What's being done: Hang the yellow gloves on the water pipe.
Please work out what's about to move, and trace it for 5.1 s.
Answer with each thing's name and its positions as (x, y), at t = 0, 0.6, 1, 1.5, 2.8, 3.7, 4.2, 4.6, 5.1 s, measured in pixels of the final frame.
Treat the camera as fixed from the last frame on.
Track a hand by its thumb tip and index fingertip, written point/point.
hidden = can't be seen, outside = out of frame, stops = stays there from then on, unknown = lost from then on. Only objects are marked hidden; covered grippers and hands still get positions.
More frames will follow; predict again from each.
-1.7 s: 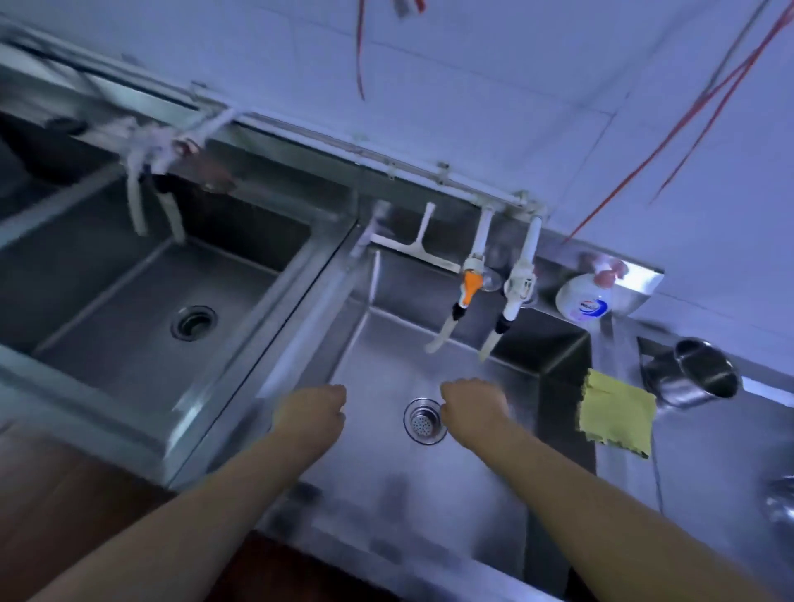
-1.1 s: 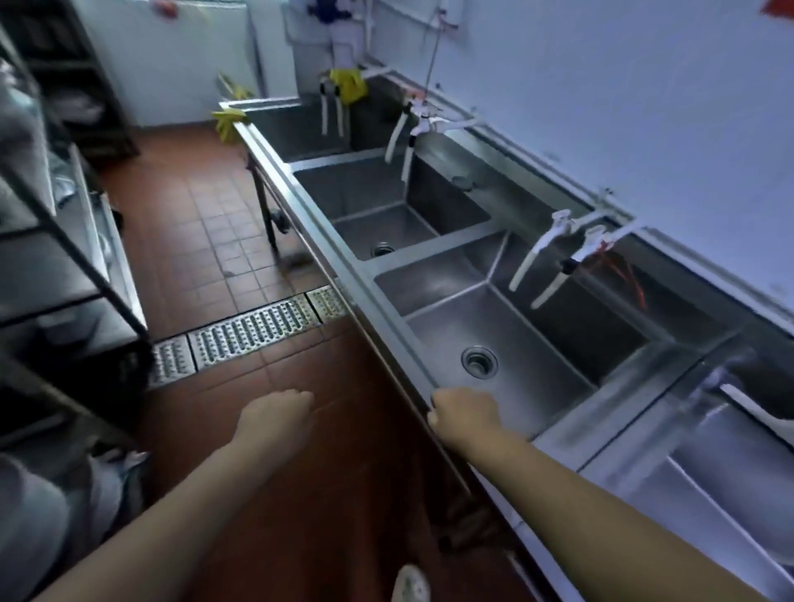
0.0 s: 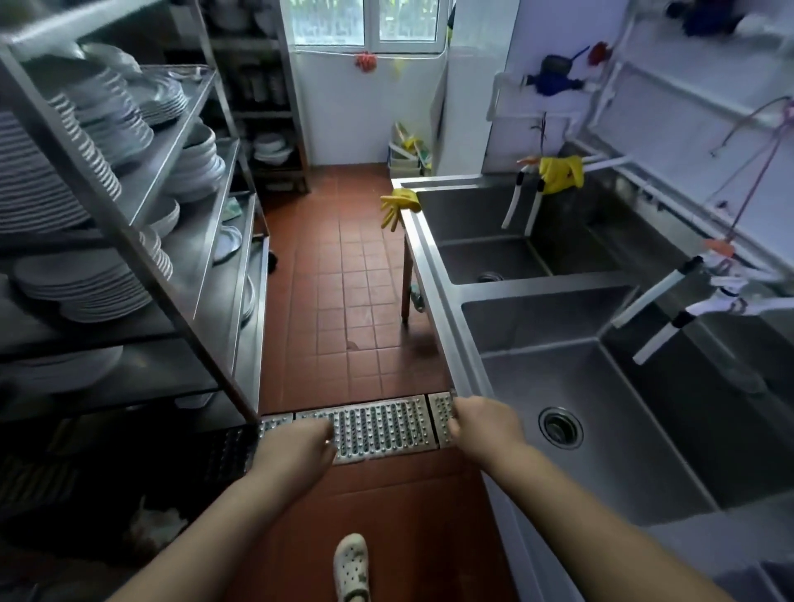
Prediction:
yellow rubber glove: (399, 205) (399, 205) (399, 205) (398, 204) (446, 178) (476, 196) (478, 178) (473, 159) (457, 203)
yellow rubber glove: (561, 173) (561, 173) (561, 173) (561, 173) hidden (557, 172) (549, 146) (503, 133) (436, 177)
left hand: (336, 434)/(332, 427) (353, 269)/(353, 269) (353, 205)/(354, 207) (362, 180)/(364, 185) (424, 141)/(424, 152) (475, 151)/(478, 146) (478, 128)/(478, 127) (473, 104)/(474, 107) (463, 155)/(460, 151)
right hand: (452, 411)/(458, 412) (430, 271)/(435, 279) (413, 210)/(416, 216) (401, 176)/(401, 182) (441, 128)/(438, 128) (569, 155)/(579, 163) (558, 131)/(563, 133) (510, 116)/(513, 113) (452, 151)/(458, 152)

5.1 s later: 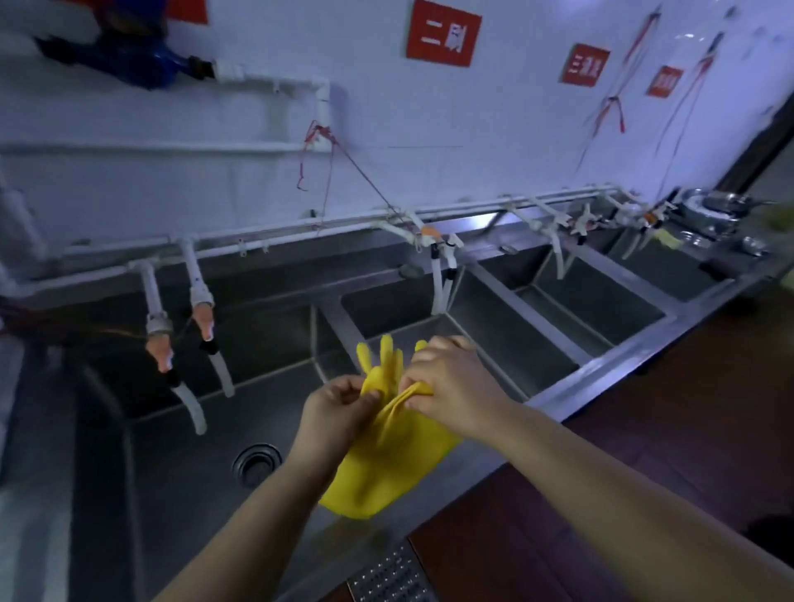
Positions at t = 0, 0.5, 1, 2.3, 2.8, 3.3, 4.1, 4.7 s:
yellow rubber glove: (370, 434) (566, 437) (695, 396) (756, 286) (756, 270) (746, 235) (698, 206) (671, 181)
yellow rubber glove: (397, 453) (614, 440) (747, 388) (783, 275) (782, 259) (765, 223) (720, 191) (693, 174)
left hand: (376, 395)/(380, 397) (590, 405)/(591, 401) (694, 373)/(701, 368) (758, 277)/(762, 274) (756, 261)/(760, 257) (740, 233)/(752, 227) (698, 219)/(688, 216) (660, 164)/(654, 165)
right hand: (401, 404)/(398, 394) (589, 401)/(591, 389) (734, 369)/(756, 337) (793, 307)/(786, 310) (783, 258)/(788, 246) (749, 223)/(745, 215) (693, 187)/(697, 186) (683, 176)/(686, 177)

